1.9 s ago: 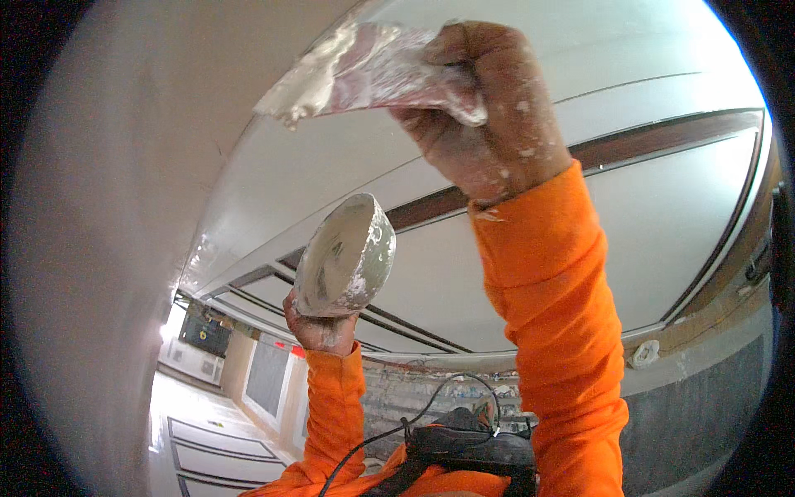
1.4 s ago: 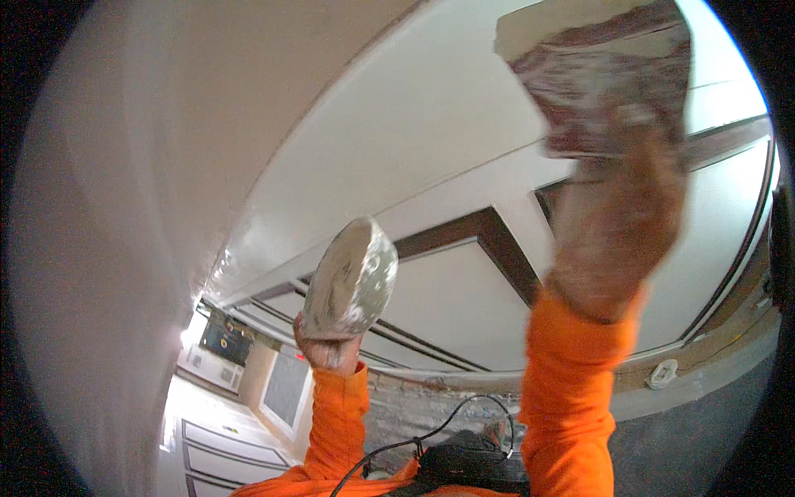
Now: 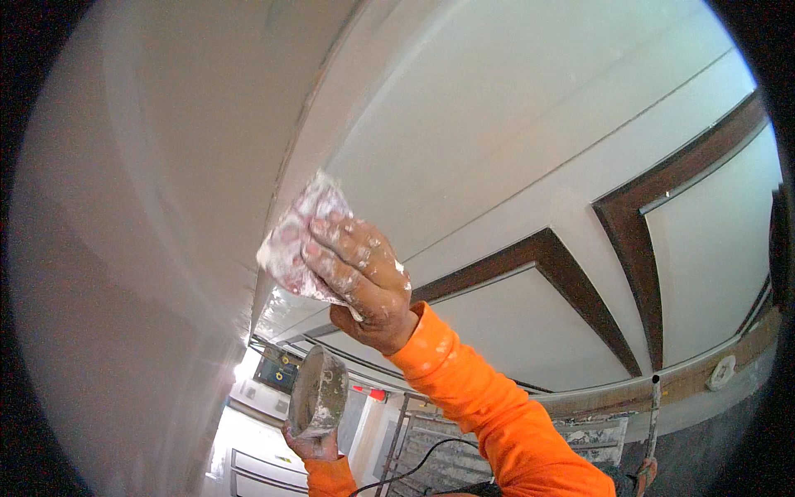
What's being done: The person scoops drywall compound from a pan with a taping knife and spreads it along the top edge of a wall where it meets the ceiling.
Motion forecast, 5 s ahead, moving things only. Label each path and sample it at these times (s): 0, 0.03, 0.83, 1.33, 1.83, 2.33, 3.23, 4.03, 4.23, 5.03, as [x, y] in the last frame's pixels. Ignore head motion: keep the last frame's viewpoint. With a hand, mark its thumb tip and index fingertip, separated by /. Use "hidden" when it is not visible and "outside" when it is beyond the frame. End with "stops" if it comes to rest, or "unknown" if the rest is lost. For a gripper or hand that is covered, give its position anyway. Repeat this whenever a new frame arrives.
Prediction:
red plaster-covered putty scraper: [308, 239] [308, 246] [575, 7] [303, 219] [307, 222] [419, 197] [321, 251] [265, 274] [294, 288] [352, 183]
round pan of drywall compound: [318, 393] [318, 392] [333, 392] [333, 369] [337, 365] [310, 387] [314, 361] [318, 349] stops
left hand: [286, 418]/[297, 397] [286, 419]/[297, 398] [295, 418]/[311, 395] [301, 391]/[314, 371] [302, 386]/[315, 368] [284, 406]/[293, 391] [287, 378]/[299, 362] [294, 369]/[303, 356] stops
right hand: [334, 277]/[309, 250] [343, 278]/[323, 249] [561, 73]/[589, 3] [341, 249]/[305, 226] [311, 254]/[307, 232] [392, 255]/[406, 237] [291, 282]/[284, 272] [282, 294]/[257, 282] [307, 302]/[296, 287] [348, 210]/[355, 165]

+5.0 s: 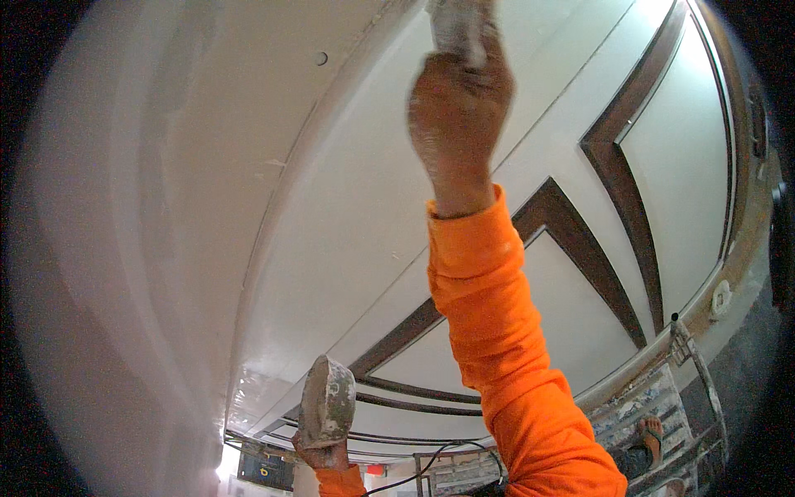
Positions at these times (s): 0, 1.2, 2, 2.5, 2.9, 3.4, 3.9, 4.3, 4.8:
red plaster-covered putty scraper: [460, 25] [249, 292] [269, 324] [371, 370] [492, 372] [422, 413] [541, 362] [479, 230] [431, 65]
round pan of drywall compound: [327, 401] [319, 421] [329, 409] [366, 394] [380, 391] [423, 394] [464, 376] [458, 328] [355, 395]
left hand: [297, 431]/[307, 409] [297, 424]/[305, 405] [301, 430]/[311, 411] [329, 426]/[343, 401] [350, 422]/[362, 391] [400, 406]/[420, 371] [431, 389]/[460, 359] [399, 362]/[426, 331] [311, 423]/[333, 397]
right hand: [441, 66]/[467, 7] [247, 330]/[239, 291] [302, 345]/[277, 330] [389, 399]/[375, 373] [527, 397]/[493, 385] [423, 413]/[430, 400] [520, 336]/[527, 332] [551, 229]/[506, 195] [422, 137]/[452, 57]

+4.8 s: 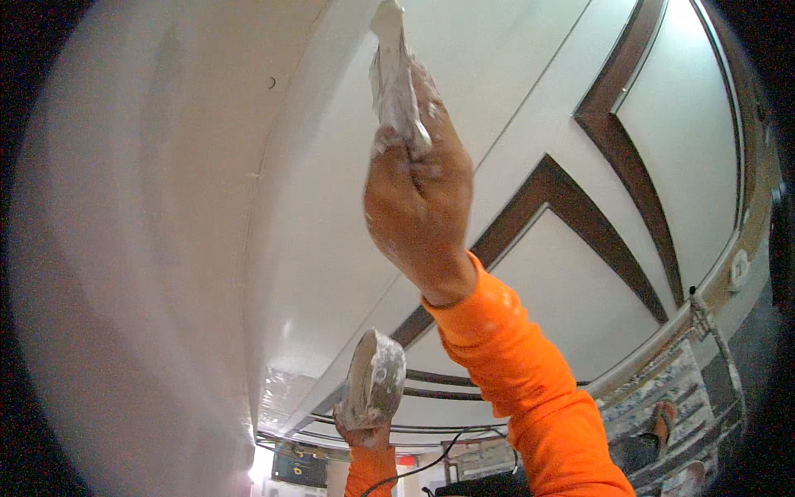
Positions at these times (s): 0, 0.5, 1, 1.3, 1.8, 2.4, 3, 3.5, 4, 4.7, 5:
red plaster-covered putty scraper: [395, 75] [320, 209] [306, 124] [265, 247] [398, 34] outside outside [287, 179] [255, 270] [313, 201] [271, 267]
round pan of drywall compound: [374, 380] [346, 398] [350, 398] [344, 403] [353, 399] [359, 392] [370, 372] [358, 392] [347, 409] [348, 412] [339, 413]
left hand: [332, 408]/[354, 383] [309, 420]/[327, 396] [314, 429]/[329, 408] [314, 430]/[326, 410] [319, 423]/[333, 403] [328, 423]/[342, 402] [333, 406]/[348, 384] [326, 416]/[340, 398] [318, 431]/[329, 414] [318, 430]/[328, 415] [313, 426]/[323, 409]
right hand: [397, 139]/[412, 64] [322, 262]/[313, 189] [322, 193]/[310, 116] [283, 299]/[264, 256] [398, 74]/[398, 40] [378, 74]/outside [413, 39]/outside [314, 240]/[286, 187] [264, 301]/[245, 269] [316, 226]/[311, 185] [284, 295]/[271, 275]

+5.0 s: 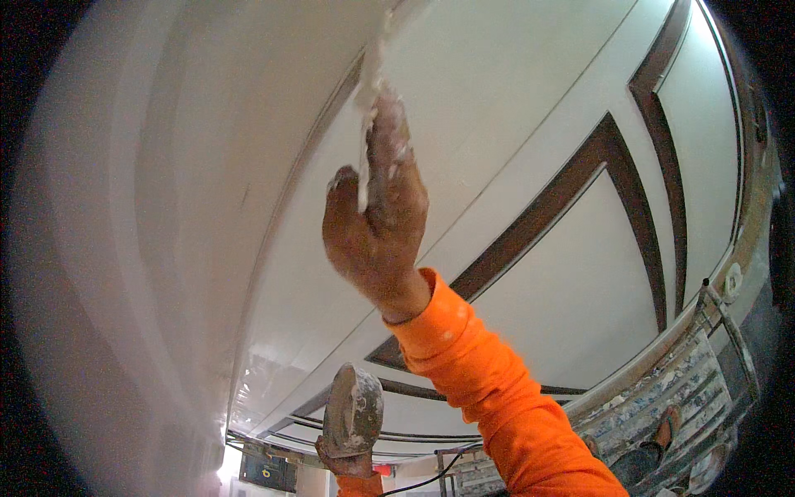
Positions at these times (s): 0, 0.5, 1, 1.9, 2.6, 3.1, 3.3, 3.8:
red plaster-covered putty scraper: [370, 93] [436, 300] [656, 352] [755, 256] [759, 251] hidden hidden [740, 348]
round pan of drywall compound: [353, 410] [420, 375] [584, 358] [612, 311] [673, 295] [716, 344] [709, 336] [713, 332]
left hand: [318, 428]/[330, 405] [367, 408]/[386, 381] [500, 396]/[543, 344] [532, 352]/[571, 295] [604, 331]/[628, 262] [697, 311]/[712, 286] [696, 318]/[708, 284] [676, 301]/[701, 283]
right hand: [357, 171]/[381, 89] [461, 353]/[440, 306] [675, 410]/[648, 391] [758, 339]/[761, 283] unknown

